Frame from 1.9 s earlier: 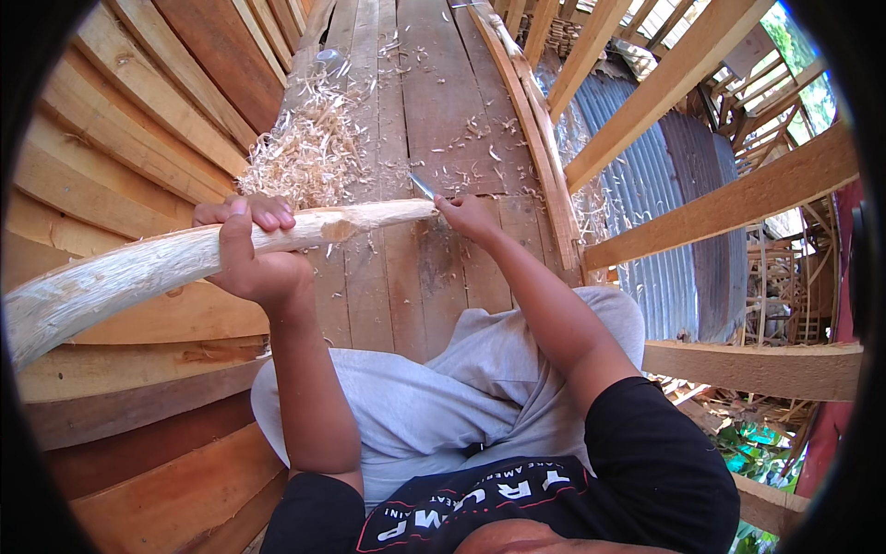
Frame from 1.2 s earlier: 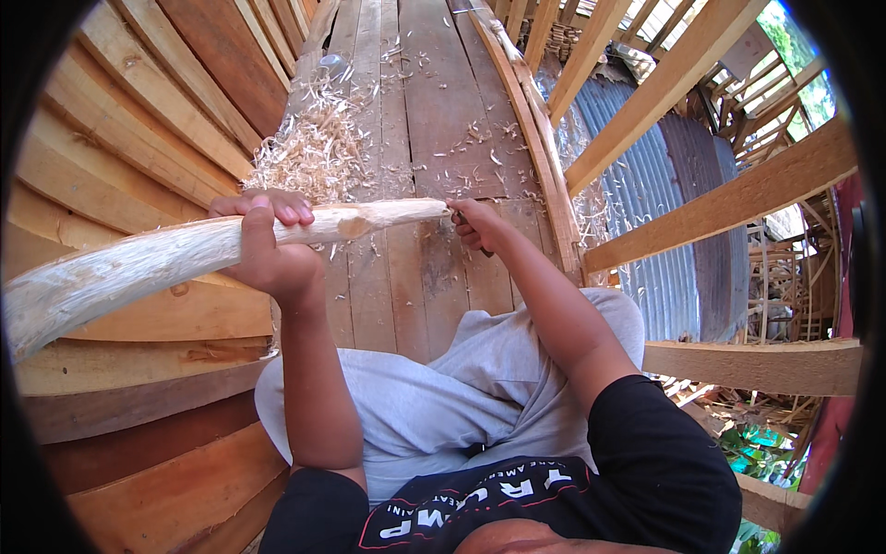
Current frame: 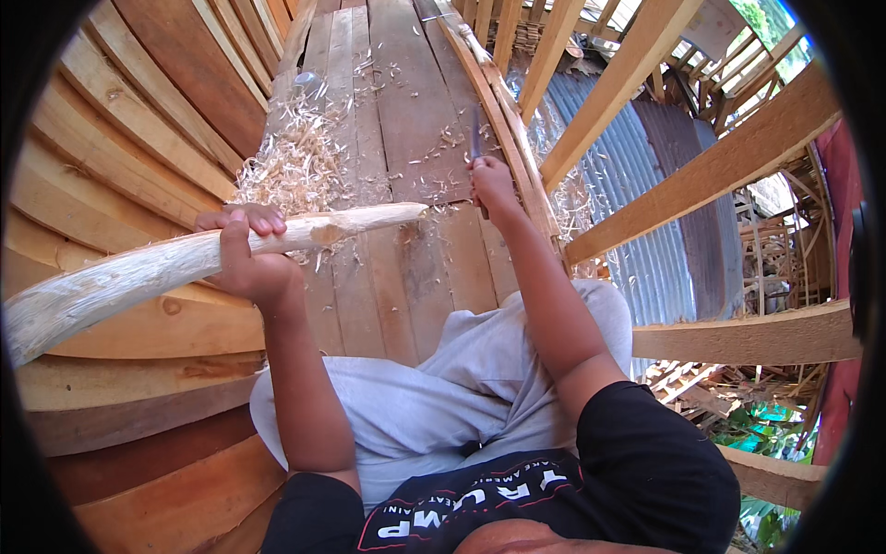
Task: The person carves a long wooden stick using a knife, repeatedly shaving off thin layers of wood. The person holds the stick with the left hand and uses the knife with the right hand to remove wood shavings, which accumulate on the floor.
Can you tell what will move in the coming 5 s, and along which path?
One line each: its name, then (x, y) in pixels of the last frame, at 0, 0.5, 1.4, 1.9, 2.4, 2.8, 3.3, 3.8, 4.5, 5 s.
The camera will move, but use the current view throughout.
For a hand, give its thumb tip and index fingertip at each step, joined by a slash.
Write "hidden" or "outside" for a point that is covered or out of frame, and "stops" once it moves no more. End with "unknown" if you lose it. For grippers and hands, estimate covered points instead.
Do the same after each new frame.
long pale wooden stick: (202, 253) (202, 254) (202, 254) (196, 254) (204, 247) (212, 250) (216, 250) (239, 261) (232, 277) (227, 275)
carving knife with dark handle: (475, 148) (425, 214) (408, 200) (490, 162) (422, 213) (386, 222) (403, 216) (395, 213) (397, 215) (381, 219)
left hand: (237, 214)/(230, 223) (239, 215)/(232, 223) (239, 213)/(232, 223) (234, 212)/(229, 222) (246, 209)/(238, 220) (256, 214)/(247, 222) (263, 210)/(249, 217) (288, 214)/(272, 223) (276, 234)/(262, 239) (269, 227)/(255, 237)
right hand: (479, 162)/(469, 170) (424, 230)/(419, 234) (414, 208)/(434, 230) (481, 162)/(479, 164) (436, 217)/(439, 248) (402, 217)/(409, 238) (418, 208)/(421, 232) (418, 211)/(420, 225) (414, 214)/(418, 226) (409, 210)/(411, 221)

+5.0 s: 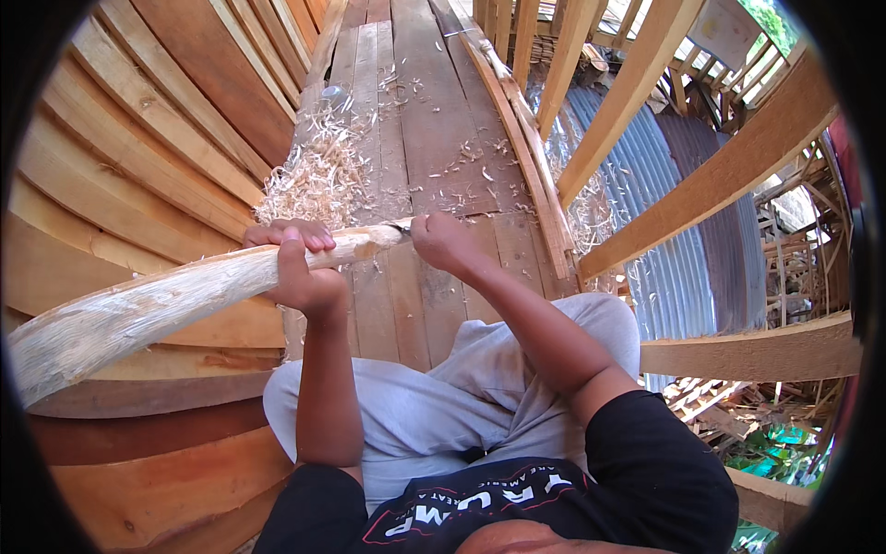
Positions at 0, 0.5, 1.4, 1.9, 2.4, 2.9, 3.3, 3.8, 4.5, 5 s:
long pale wooden stick: (252, 270) (262, 264) (262, 255) (252, 262) (243, 262) (243, 259) (253, 265) (260, 213) (322, 82) (295, 107)
carving knife with dark handle: (401, 229) (435, 223) (450, 222) (437, 220) (433, 220) (431, 222) (433, 229) (448, 231) (475, 201) (470, 180)
left hand: (291, 230)/(279, 238) (304, 229)/(289, 237) (304, 218)/(288, 227) (284, 224)/(283, 233) (276, 225)/(273, 233) (277, 224)/(270, 232) (294, 227)/(282, 236) (336, 190)/(322, 196) (398, 119)/(388, 118) (375, 132)/(363, 129)
right hand: (428, 221)/(431, 231) (447, 230)/(450, 235) (462, 229)/(462, 231) (451, 218)/(458, 229) (446, 218)/(452, 229) (439, 229)/(448, 232) (454, 233)/(455, 234) (459, 224)/(467, 234) (473, 222)/(466, 217) (456, 214)/(449, 203)

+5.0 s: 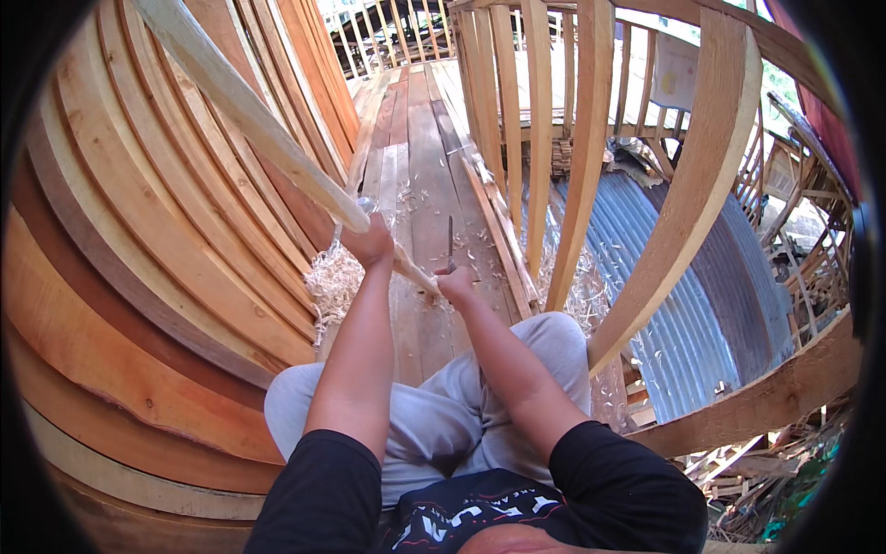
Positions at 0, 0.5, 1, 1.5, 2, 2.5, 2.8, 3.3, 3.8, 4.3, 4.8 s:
long pale wooden stick: (332, 198) (324, 208) (306, 269) (293, 269) (283, 264) (287, 264) (299, 266) (313, 279) (299, 274) (276, 277) (271, 277)
carving knife with dark handle: (450, 255) (452, 267) (447, 283) (424, 283) (440, 293) (446, 277) (454, 266) (467, 240) (457, 256) (439, 257) (446, 269)
left hand: (373, 213)/(368, 213) (365, 218)/(360, 219) (333, 254)/(326, 259) (319, 256)/(311, 258) (304, 254)/(302, 257) (312, 252)/(309, 255) (327, 253)/(322, 255) (340, 264)/(335, 261) (325, 262)/(323, 262) (303, 260)/(300, 265) (299, 258)/(297, 263)
right hand: (441, 280)/(436, 273) (441, 289)/(440, 285) (456, 287)/(458, 296) (433, 287)/(443, 304) (437, 289)/(444, 297) (453, 275)/(457, 289) (461, 267)/(475, 276) (474, 244)/(481, 255) (465, 256)/(473, 271) (451, 256)/(458, 277) (444, 258)/(458, 273)

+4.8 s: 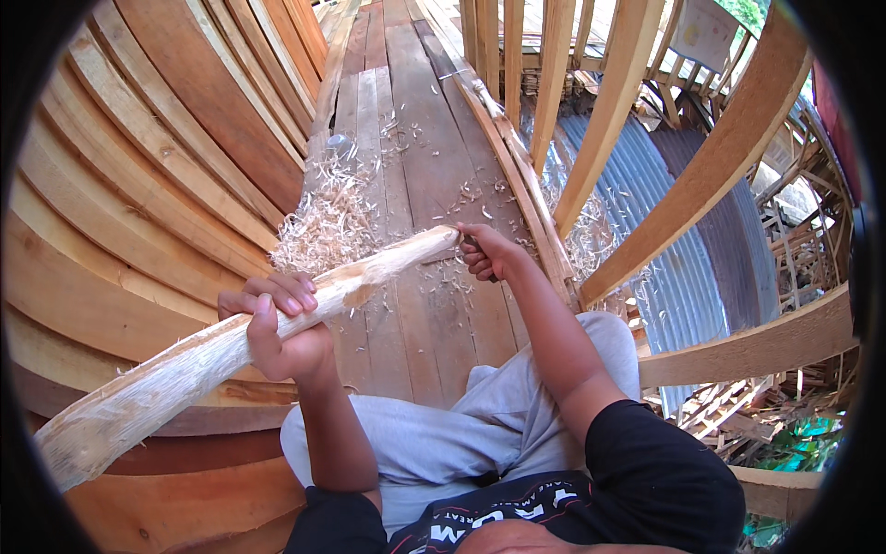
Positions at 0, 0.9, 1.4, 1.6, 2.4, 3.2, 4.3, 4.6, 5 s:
long pale wooden stick: (224, 348) (248, 396) (192, 376) (211, 334) (225, 300) (241, 305) (250, 297) (246, 295) (230, 298)
carving knife with dark handle: (464, 238) (461, 213) (525, 191) (544, 193) (491, 236) (433, 269) (445, 288) (423, 271) (415, 272)
left hand: (262, 301)/(259, 307) (296, 334)/(286, 337) (241, 334)/(238, 336) (264, 298)/(258, 301) (286, 275)/(274, 287) (290, 275)/(279, 287) (289, 267)/(280, 272) (282, 266)/(274, 271) (262, 269)/(257, 275)
right hand: (459, 223)/(480, 246) (487, 221)/(489, 245) (508, 205)/(514, 224) (534, 210)/(543, 205) (497, 248)/(496, 240) (441, 275)/(441, 272) (442, 285)/(455, 298) (433, 274)/(437, 285) (431, 281)/(435, 288)

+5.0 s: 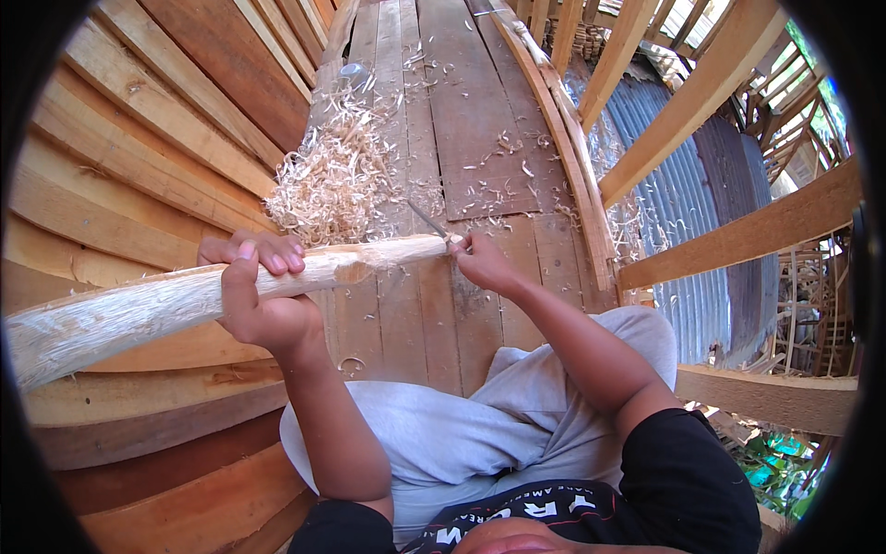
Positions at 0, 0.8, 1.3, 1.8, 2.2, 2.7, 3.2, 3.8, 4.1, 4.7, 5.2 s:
long pale wooden stick: (201, 295) (214, 297) (202, 295) (211, 296) (210, 294) (197, 297) (158, 323) (208, 315) (213, 328) (219, 336) (218, 266)
carving knife with dark handle: (439, 230) (442, 230) (450, 231) (444, 229) (451, 235) (525, 171) (658, 147) (477, 222) (467, 219) (453, 223) (438, 224)
left hand: (245, 249)/(238, 256) (261, 248)/(255, 257) (247, 250)/(243, 256) (259, 250)/(252, 253) (260, 250)/(248, 253) (241, 249)/(229, 260) (213, 288)/(213, 287) (264, 297)/(252, 284) (280, 313)/(264, 279) (291, 337)/(268, 234) (281, 271)/(287, 217)
right hand: (458, 243)/(460, 251) (452, 236)/(469, 270) (458, 230)/(470, 264) (451, 233)/(465, 266) (460, 238)/(478, 261) (526, 177)/(532, 208) (637, 167)/(647, 174) (487, 231)/(487, 218) (478, 239)/(481, 224) (467, 236)/(470, 229) (447, 242)/(449, 239)

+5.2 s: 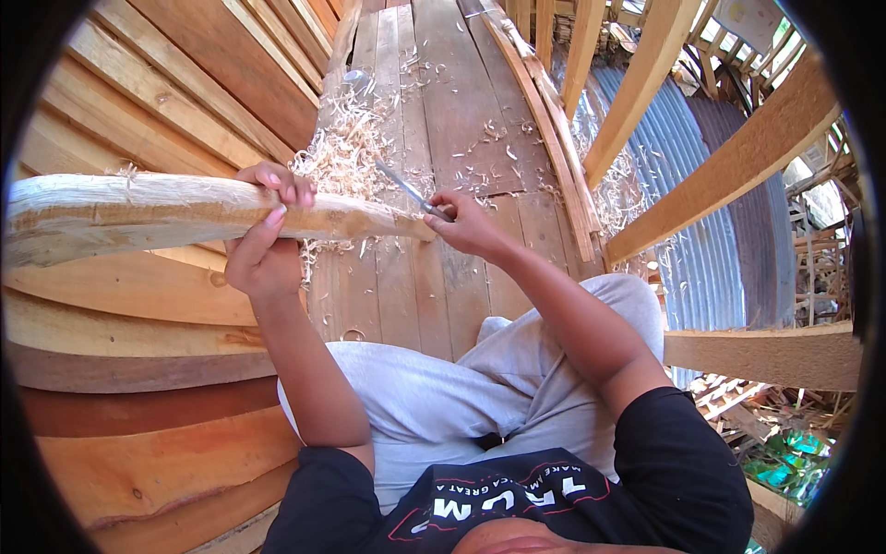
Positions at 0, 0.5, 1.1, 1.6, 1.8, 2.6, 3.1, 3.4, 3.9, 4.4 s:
long pale wooden stick: (228, 208) (236, 228) (245, 225) (240, 234) (252, 240) (247, 250) (177, 288) (210, 294) (195, 288) (195, 300)
carving knife with dark handle: (422, 202) (389, 219) (396, 215) (384, 216) (401, 216) (383, 224) (429, 226) (430, 209) (380, 210) (359, 225)
left hand: (269, 210)/(276, 177) (268, 217)/(282, 222) (287, 204)/(297, 208) (280, 214)/(290, 216) (300, 222)/(308, 223) (295, 241)/(301, 234) (198, 258)/(224, 258) (253, 273)/(265, 268) (231, 271)/(240, 269) (229, 277)/(237, 275)
right hand: (430, 218)/(434, 216) (408, 214)/(416, 244) (418, 207)/(428, 237) (415, 211)/(422, 237) (427, 209)/(434, 231) (421, 220)/(430, 238) (443, 230)/(445, 233) (437, 208)/(442, 224) (413, 209)/(418, 237) (400, 214)/(410, 245)

